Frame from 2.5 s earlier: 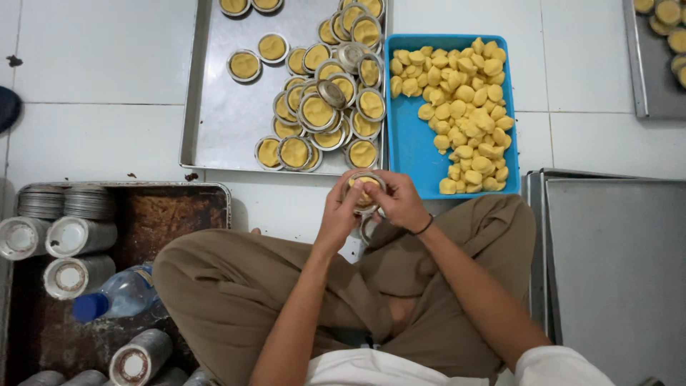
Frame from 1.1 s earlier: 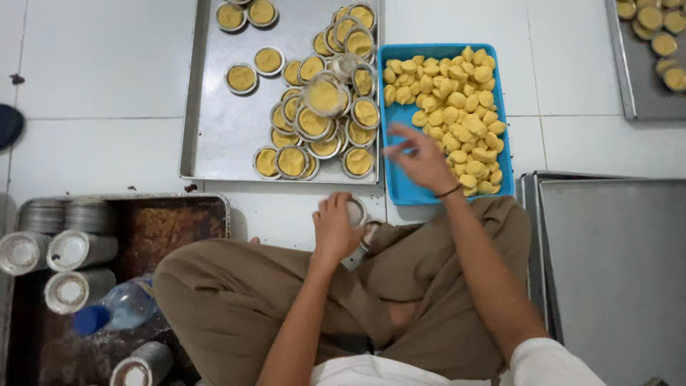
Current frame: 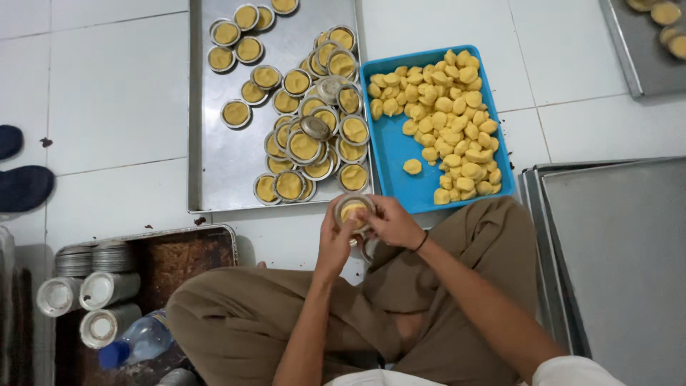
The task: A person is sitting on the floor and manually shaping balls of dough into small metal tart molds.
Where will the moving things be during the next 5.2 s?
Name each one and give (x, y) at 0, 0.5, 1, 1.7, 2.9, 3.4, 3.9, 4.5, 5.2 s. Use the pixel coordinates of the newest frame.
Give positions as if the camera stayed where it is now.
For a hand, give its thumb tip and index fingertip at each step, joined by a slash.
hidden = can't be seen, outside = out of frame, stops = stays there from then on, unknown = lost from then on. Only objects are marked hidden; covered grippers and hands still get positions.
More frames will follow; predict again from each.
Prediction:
small metal tart mold: (355, 212) (349, 216) (313, 120) (276, 91) stops
small metal tart mold: hidden hidden (347, 228) (341, 212) (299, 155) (287, 172) stops
small metal tart mold: hidden hidden hidden hidden (348, 229) (345, 231) (348, 213) (348, 217) (331, 99)
left hand: (351, 213)/(350, 196) (340, 207)/(344, 201) (363, 246)/(344, 211) (332, 205)/(342, 202) (350, 249)/(342, 222) (354, 251)/(334, 220) (336, 201)/(354, 204) (347, 206)/(355, 205) (343, 246)/(346, 215)
right hand: (357, 208)/(354, 212) (348, 216)/(354, 223) (365, 178)/(365, 152) (335, 213)/(330, 206) (402, 152)/(412, 133) (429, 134)/(433, 126) (347, 212)/(339, 203) (353, 207)/(362, 222) (412, 147)/(397, 126)

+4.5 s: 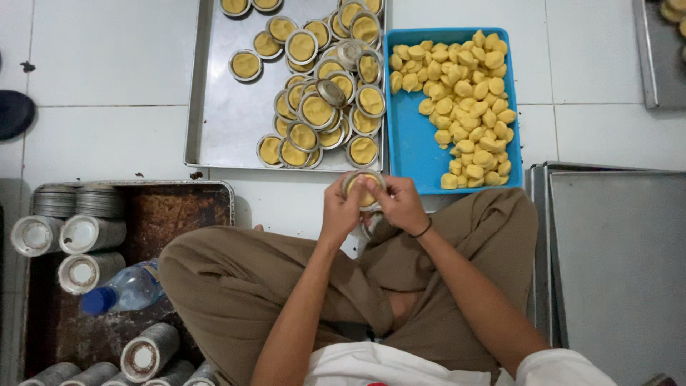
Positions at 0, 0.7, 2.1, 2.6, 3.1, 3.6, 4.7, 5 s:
small metal tart mold: (363, 190) (353, 67) (345, 64) stops
small metal tart mold: hidden (352, 206) (369, 188) (377, 153) (302, 47) stops
small metal tart mold: hidden hidden hidden hidden (354, 207) (363, 188) (361, 191) (361, 195)
yellow dough ball: hidden hidden hidden hidden hidden (383, 183) (363, 192) (361, 198)
left hand: (363, 179)/(370, 179) (348, 220)/(355, 189) (375, 188)/(378, 173) (359, 181)/(341, 168) (349, 218)/(352, 194) (359, 175)/(365, 181) (359, 178)/(370, 173) (349, 175)/(356, 177)
right hand: (367, 182)/(374, 198) (429, 128)/(417, 104) (376, 173)/(383, 194) (386, 162)/(379, 149) (431, 130)/(442, 126) (386, 175)/(390, 155) (365, 180)/(373, 176) (360, 193)/(374, 186)

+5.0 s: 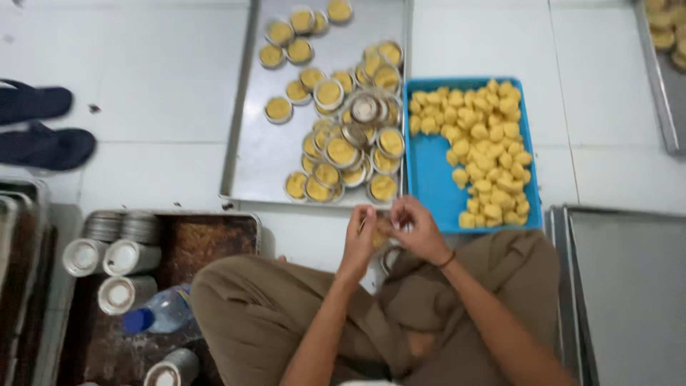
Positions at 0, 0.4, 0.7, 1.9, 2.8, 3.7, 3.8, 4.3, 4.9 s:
small metal tart mold: (378, 228) (311, 136) (291, 109) (291, 109) hidden hidden hidden hidden hidden
small metal tart mold: hidden (353, 219) (368, 219) (381, 218) (285, 111) stops
small metal tart mold: hidden hidden hidden hidden (374, 236) (422, 215) (424, 215) (412, 206) (418, 203)
yellow dough ball: (378, 232) (311, 136) (291, 109) (291, 109) hidden hidden hidden hidden hidden
yellow dough ball: hidden hidden hidden hidden hidden hidden hidden (443, 182) (418, 203)
left hand: (368, 209)/(375, 211) (359, 216)/(339, 209) (372, 220)/(366, 204) (385, 219)/(380, 197) (377, 258)/(369, 227) (422, 214)/(409, 224) (421, 212)/(411, 224) (400, 198)/(415, 206) (416, 199)/(422, 192)
right hand: (378, 227)/(391, 221) (393, 191)/(392, 179) (423, 145)/(419, 122) (391, 201)/(390, 220) (401, 217)/(409, 190) (485, 188)/(500, 172) (481, 185)/(491, 173) (436, 189)/(447, 186) (417, 204)/(420, 208)

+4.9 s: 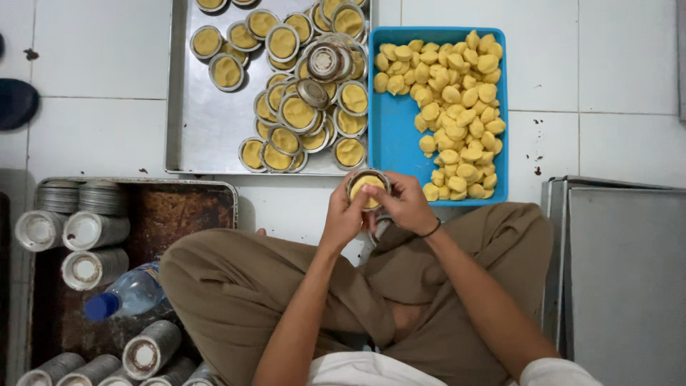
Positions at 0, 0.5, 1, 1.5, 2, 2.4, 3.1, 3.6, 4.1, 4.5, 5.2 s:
small metal tart mold: (368, 190) (314, 84) (252, 41) stops
small metal tart mold: hidden (359, 209) (360, 211) (366, 188) (360, 181) (362, 183) (369, 186) (367, 193) (392, 173) (261, 58) (261, 58)
small metal tart mold: hidden hidden hidden hidden hidden hidden hidden hidden hidden (360, 214) (364, 187)
yellow dough ball: (368, 190) (314, 84) (252, 41) stops
yellow dough ball: hidden hidden (430, 151) (365, 188) (362, 179) (361, 180) (369, 185) (367, 193) (392, 173) hidden hidden
left hand: (367, 184)/(375, 175) (364, 206)/(350, 186) (368, 220)/(359, 208) (355, 182)/(368, 184) (355, 180)/(361, 170) (345, 181)/(357, 173) (354, 179)/(367, 174) (364, 184)/(370, 180) (384, 195)/(366, 172) (355, 231)/(361, 199) (366, 189)/(366, 173)
right hand: (369, 188)/(372, 193) (386, 160)/(386, 125) (431, 154)/(427, 150) (366, 179)/(361, 154) (361, 190)/(361, 160) (374, 175)/(373, 171) (369, 184)/(367, 181) (369, 187)/(381, 200) (396, 167)/(412, 185) (442, 164)/(452, 153) (370, 179)/(374, 153)

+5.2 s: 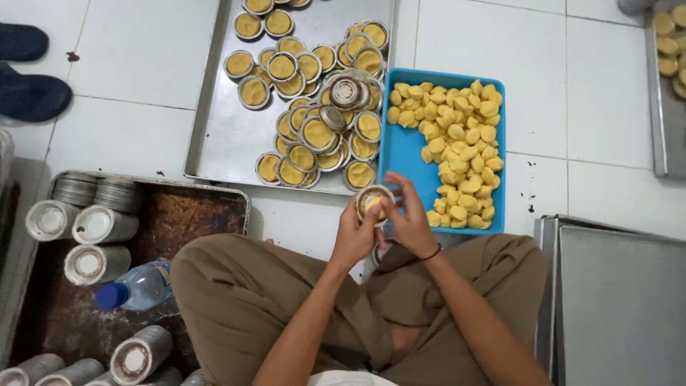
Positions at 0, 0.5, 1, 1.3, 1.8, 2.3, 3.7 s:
small metal tart mold: (375, 204) (379, 211) (379, 208) (382, 207) (313, 76) hidden hidden
small metal tart mold: hidden hidden hidden hidden (364, 231) (375, 212) (328, 94)
yellow dough ball: hidden hidden hidden hidden hidden (402, 184) (328, 94)
left hand: (377, 205)/(377, 191) (375, 201)/(384, 205) (382, 205)/(384, 191) (380, 204)/(385, 203) (356, 245)/(363, 215) (368, 200)/(374, 208) (364, 254)/(365, 217)
right hand: (382, 197)/(386, 174) (380, 204)/(387, 221) (389, 195)/(386, 212) (392, 194)/(391, 205) (425, 144)/(429, 131) (412, 176)/(411, 160) (437, 195)/(418, 179)

